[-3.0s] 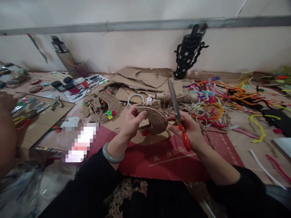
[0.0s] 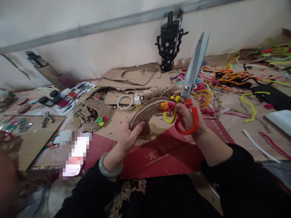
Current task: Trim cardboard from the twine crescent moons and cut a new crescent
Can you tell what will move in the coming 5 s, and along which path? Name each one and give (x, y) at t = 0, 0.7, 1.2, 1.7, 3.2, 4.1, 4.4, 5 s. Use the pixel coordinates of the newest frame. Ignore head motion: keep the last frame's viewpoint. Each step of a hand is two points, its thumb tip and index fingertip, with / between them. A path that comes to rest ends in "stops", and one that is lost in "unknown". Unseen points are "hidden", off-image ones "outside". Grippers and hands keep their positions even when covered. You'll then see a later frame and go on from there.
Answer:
scissors with red and yellow handles: (186, 97) (182, 98) (184, 98) (183, 102) (165, 122) (176, 122) stops
twine crescent moon with pink and orange flowers: (149, 111) (143, 111) (146, 113) (150, 115) (132, 109) (152, 117) (157, 112) (149, 124)
left hand: (144, 121)/(144, 122) (141, 119)/(142, 118) (141, 115)/(143, 115) (147, 119)/(149, 118) (129, 112)/(133, 111) (153, 128)/(153, 127) (147, 125)/(147, 129) (156, 132)/(154, 126)
right hand: (174, 103)/(174, 94) (173, 103)/(173, 95) (171, 105)/(174, 95) (163, 108)/(173, 96) (163, 120)/(160, 116) (151, 124)/(152, 123) (158, 112)/(164, 117) (150, 126)/(151, 126)

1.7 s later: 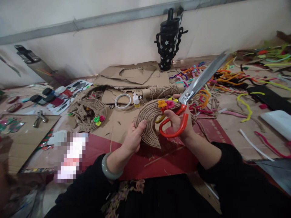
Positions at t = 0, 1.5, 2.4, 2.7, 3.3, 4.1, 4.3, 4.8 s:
scissors with red and yellow handles: (183, 102) (164, 122) (177, 122) (177, 122) (177, 122) (163, 119) (173, 108) (190, 118)
twine crescent moon with pink and orange flowers: (149, 115) (130, 109) (151, 117) (156, 112) (148, 124) (121, 115) (118, 113) (113, 111)
left hand: (146, 119)/(148, 118) (128, 112)/(131, 110) (153, 129)/(152, 127) (147, 125)/(146, 130) (156, 132)/(153, 126) (118, 107)/(122, 109) (114, 106)/(118, 107) (116, 111)/(115, 106)
right hand: (162, 108)/(173, 95) (162, 120)/(159, 116) (150, 125)/(151, 124) (158, 113)/(163, 117) (149, 126)/(150, 126) (167, 123)/(162, 115) (175, 115)/(173, 105) (178, 126)/(174, 109)

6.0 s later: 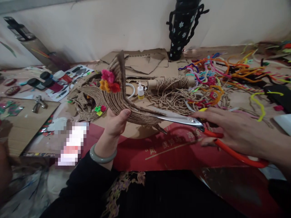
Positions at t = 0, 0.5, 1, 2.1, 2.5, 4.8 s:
scissors with red and yellow handles: (202, 126) (204, 129) (206, 132) (200, 136) (197, 136) (189, 139)
twine crescent moon with pink and orange flowers: (124, 105) (125, 106) (124, 108) (126, 112) (128, 113) (130, 114)
left hand: (130, 109)/(124, 95) (130, 110)/(125, 99) (130, 110)/(126, 98) (131, 114)/(129, 102) (133, 115)/(133, 110) (131, 115)/(133, 108)
right hand: (197, 137)/(188, 115) (200, 137)/(191, 119) (212, 129)/(191, 123) (203, 132)/(189, 133) (195, 133)/(185, 132) (182, 143)/(179, 136)

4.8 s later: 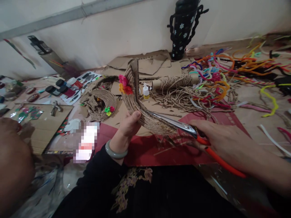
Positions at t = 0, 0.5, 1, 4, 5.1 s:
scissors with red and yellow handles: (196, 133) (196, 134) (196, 135) (203, 126) (240, 131)
twine crescent moon with pink and orange flowers: (138, 111) (140, 112) (138, 112) (139, 110) (150, 119)
left hand: (140, 111)/(141, 106) (141, 112)/(141, 108) (140, 111)/(142, 108) (142, 110)/(143, 106) (154, 128)/(154, 121)

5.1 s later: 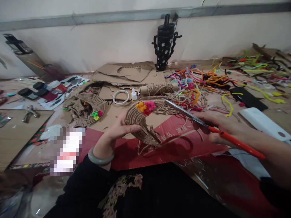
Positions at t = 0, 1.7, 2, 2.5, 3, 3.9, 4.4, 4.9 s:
scissors with red and yellow handles: (207, 127) hidden hidden (186, 111) (163, 102) (162, 111) (161, 115) (162, 109)
twine crescent moon with pink and orange flowers: (137, 120) (136, 125) (135, 124) (130, 114) (126, 110) (115, 106) (126, 110) (145, 118)
left hand: (141, 128)/(141, 122) (141, 137)/(142, 129) (140, 135)/(141, 126) (133, 114)/(134, 111) (129, 107)/(129, 108) (119, 106)/(122, 106) (128, 109)/(128, 108) (151, 120)/(149, 117)

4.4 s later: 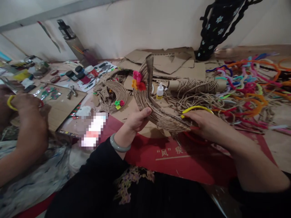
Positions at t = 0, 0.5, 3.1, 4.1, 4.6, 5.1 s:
scissors with red and yellow handles: (189, 120) (197, 118) (197, 118) (197, 118) (197, 118) (196, 121)
twine crescent moon with pink and orange flowers: (149, 107) (170, 121) (174, 132) (172, 130) (157, 118) (154, 112)
left hand: (153, 108)/(151, 105) (180, 130)/(175, 122) (180, 136)/(177, 128) (178, 127)/(176, 121) (158, 112)/(158, 107) (156, 109)/(155, 102)
right hand: (188, 124)/(182, 116) (174, 122)/(176, 122) unknown

